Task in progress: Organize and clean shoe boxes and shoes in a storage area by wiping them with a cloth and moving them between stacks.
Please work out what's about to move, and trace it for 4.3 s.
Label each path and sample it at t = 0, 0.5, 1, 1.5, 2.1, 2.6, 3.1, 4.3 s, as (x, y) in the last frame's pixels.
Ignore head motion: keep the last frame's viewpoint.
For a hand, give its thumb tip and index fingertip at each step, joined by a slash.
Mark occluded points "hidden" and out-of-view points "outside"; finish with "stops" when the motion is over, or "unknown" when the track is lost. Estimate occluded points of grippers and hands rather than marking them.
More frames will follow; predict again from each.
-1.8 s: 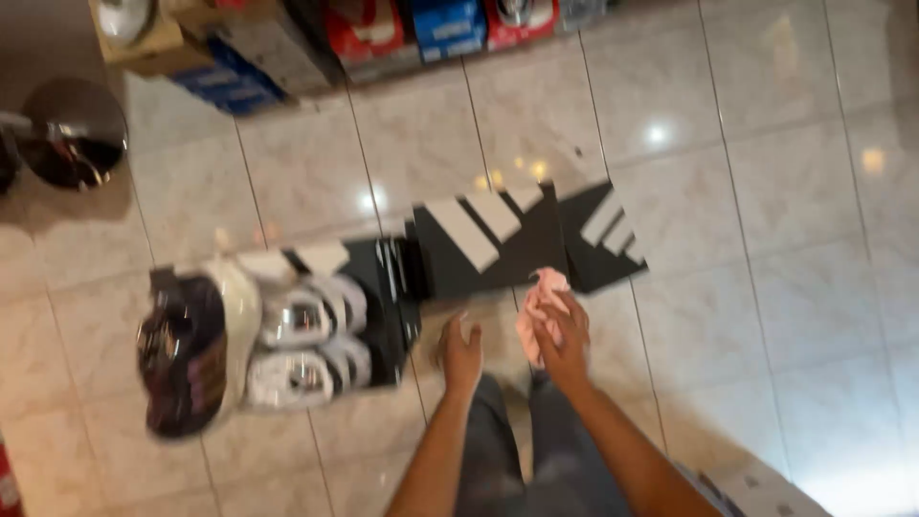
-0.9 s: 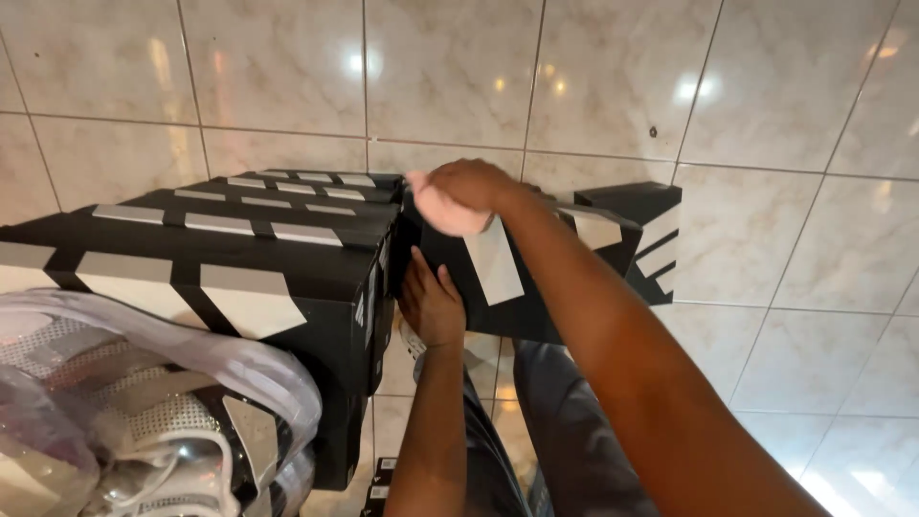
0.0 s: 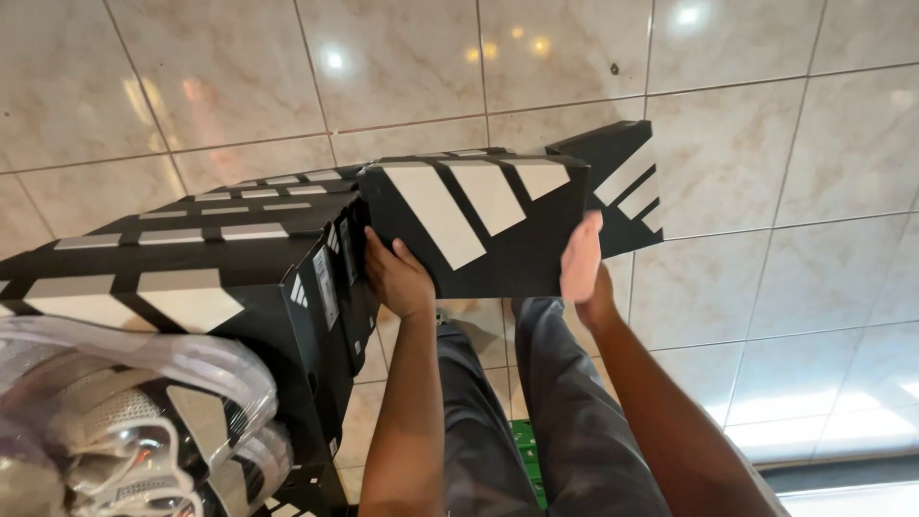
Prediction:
pink cloth: (580, 258) (486, 350) (376, 212) (375, 237) (385, 269) (378, 370) (536, 459) (709, 265)
black shoe box with white stripes: (481, 227) (482, 237) (486, 229) (499, 231) (497, 225) (524, 288) (518, 310) (519, 282)
left hand: (397, 241)/(367, 229) (449, 310)/(423, 281) (384, 226)/(361, 206) (373, 229)/(389, 238) (384, 279)/(369, 267) (421, 405)/(396, 395) (539, 502)/(520, 449) (407, 413)/(403, 362)
right hand: (576, 244)/(579, 223) (503, 341)/(497, 315) (543, 241)/(602, 191) (554, 238)/(588, 197) (570, 229)/(598, 187) (695, 327)/(657, 358) (568, 514)/(527, 428) (689, 270)/(685, 250)

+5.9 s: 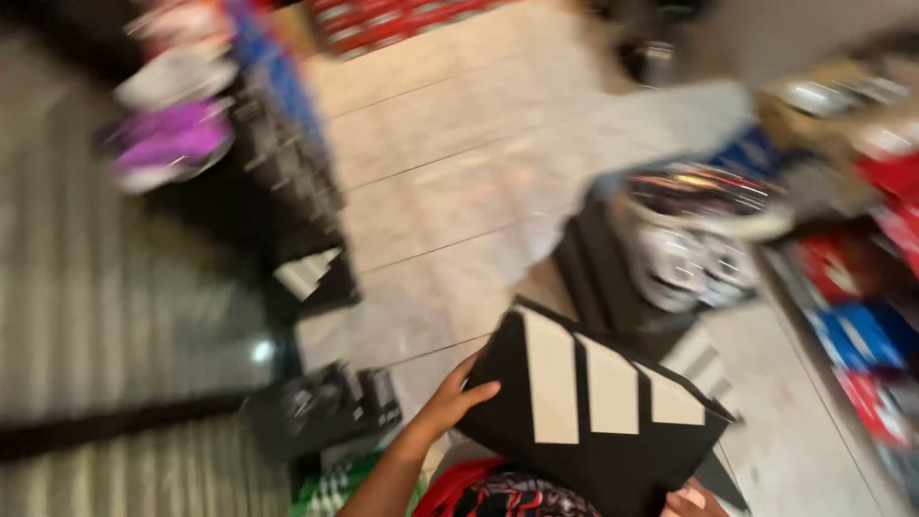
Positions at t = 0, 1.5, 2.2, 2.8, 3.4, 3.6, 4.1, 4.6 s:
pink cloth: (689, 501) (363, 290) (341, 291) (366, 284) (423, 235) (454, 226) (597, 426) outside
black shoe box with white stripes: (596, 409) (344, 294) (332, 288) (328, 306) (328, 306) (328, 306) hidden hidden
left hand: (493, 396)/(491, 360) (296, 307)/(297, 315) (298, 312)/(304, 326) (337, 311)/(331, 317) (418, 251)/(414, 229) (439, 238)/(445, 218) (576, 419)/(609, 397) (673, 493)/(689, 494)
right hand: (669, 476)/(658, 454) (355, 287)/(360, 294) (329, 283)/(334, 292) (355, 266)/(364, 264) (423, 248)/(445, 222) (455, 238)/(472, 222) (590, 431)/(632, 431) outside

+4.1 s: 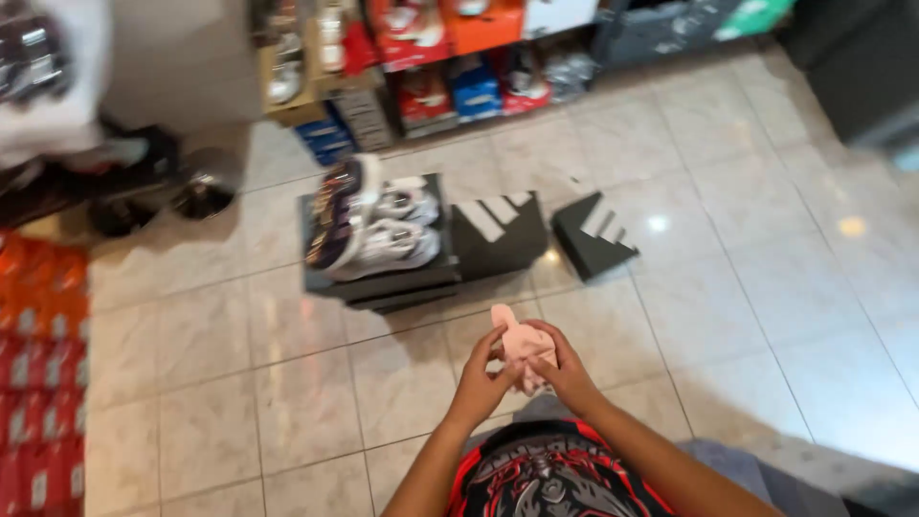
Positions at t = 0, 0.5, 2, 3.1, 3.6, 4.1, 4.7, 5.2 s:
pink cloth: (523, 346) (620, 267) (485, 207) (537, 205) (554, 199) (557, 234) (515, 250) (467, 255)
black shoe box with white stripes: (498, 233) (498, 233) (501, 220) (507, 233) (503, 240) (502, 245) (499, 205) (501, 216)
left hand: (517, 363)/(501, 327) (580, 279)/(581, 265) (487, 240)/(461, 246) (476, 249)/(457, 253) (465, 253)/(457, 254) (460, 257)/(450, 261) (509, 244)/(492, 228) (456, 247)/(454, 253)
right hand: (526, 355)/(528, 317) (624, 270)/(633, 249) (480, 203)/(484, 214) (528, 223)/(516, 210) (539, 214)/(540, 201) (550, 234)/(550, 235) (520, 259)/(515, 265) (526, 218)/(542, 193)

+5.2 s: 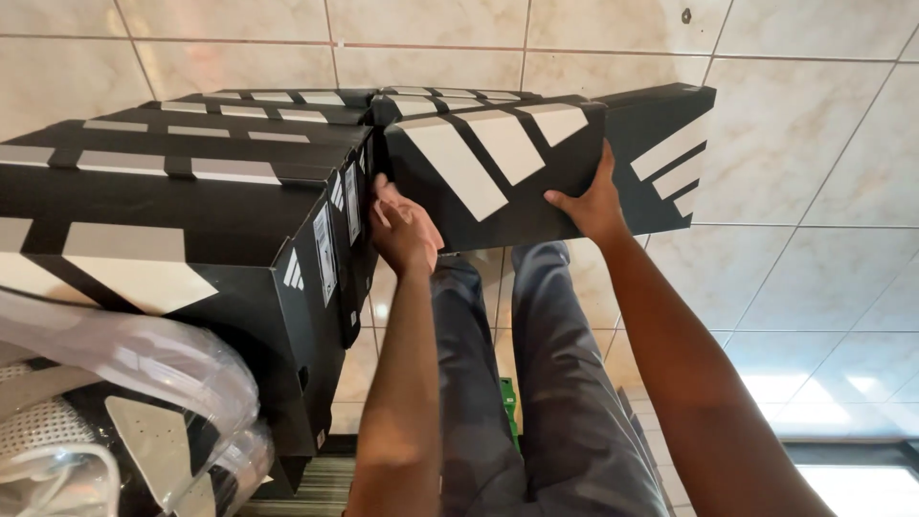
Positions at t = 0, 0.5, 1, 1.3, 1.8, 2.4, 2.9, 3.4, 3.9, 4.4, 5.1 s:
pink cloth: (408, 215) (427, 216) (427, 215) (422, 261) (461, 356) (449, 288) (472, 299) (705, 319) (585, 248) (783, 391) outside
black shoe box with white stripes: (495, 175) (533, 186) (480, 172) (502, 176) (502, 237) (498, 237) (497, 245) (496, 189) (486, 187) (657, 293) outside
left hand: (387, 200)/(385, 195) (411, 159)/(411, 153) (412, 202)/(377, 186) (412, 247)/(386, 236) (482, 409)/(456, 379) (459, 375)/(441, 361) (464, 376)/(446, 373) (429, 261)/(381, 238) (415, 177)/(396, 186) (566, 359)/(507, 281) outside
right hand: (542, 188)/(604, 130) (570, 192)/(628, 137) (569, 182)/(595, 147) (703, 210)/(644, 216) (564, 347)/(549, 296) (442, 320)/(433, 280) (468, 335)/(471, 305) (659, 278)/(654, 275) (568, 193)/(578, 175) (768, 325)/(761, 292) outside

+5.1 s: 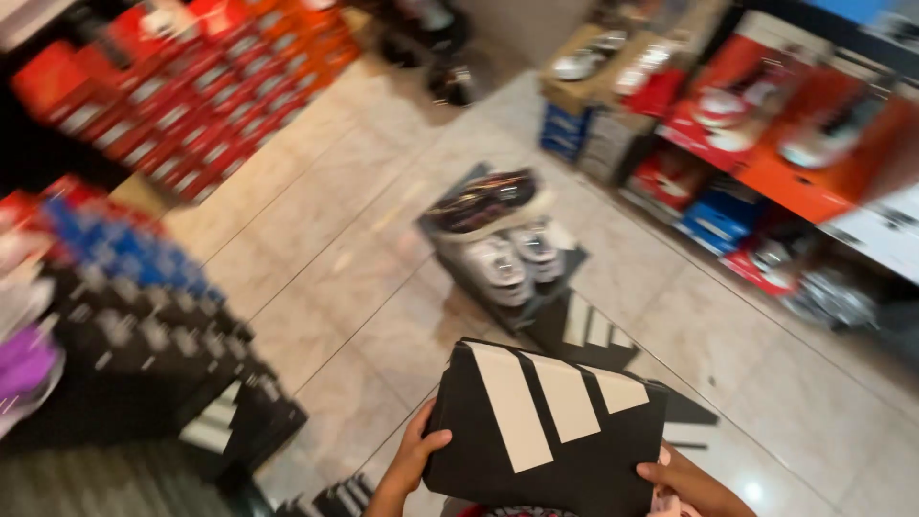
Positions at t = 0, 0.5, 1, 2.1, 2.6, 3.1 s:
pink cloth: (666, 497) (492, 439) (340, 395) (274, 398) (301, 376) (222, 457)
black shoe box with white stripes: (546, 428) (358, 442) (254, 443) (203, 431) (198, 444) (198, 444)
left hand: (446, 440)/(447, 402) outside (262, 489)/(269, 500) (216, 448)/(231, 464) (254, 436)/(255, 448) (212, 469)/(201, 483)
right hand: (641, 475)/(625, 434) (451, 410)/(452, 400) (290, 397)/(304, 385) (246, 395)/(253, 389) (290, 375)/(284, 377) (256, 438)/(250, 459)

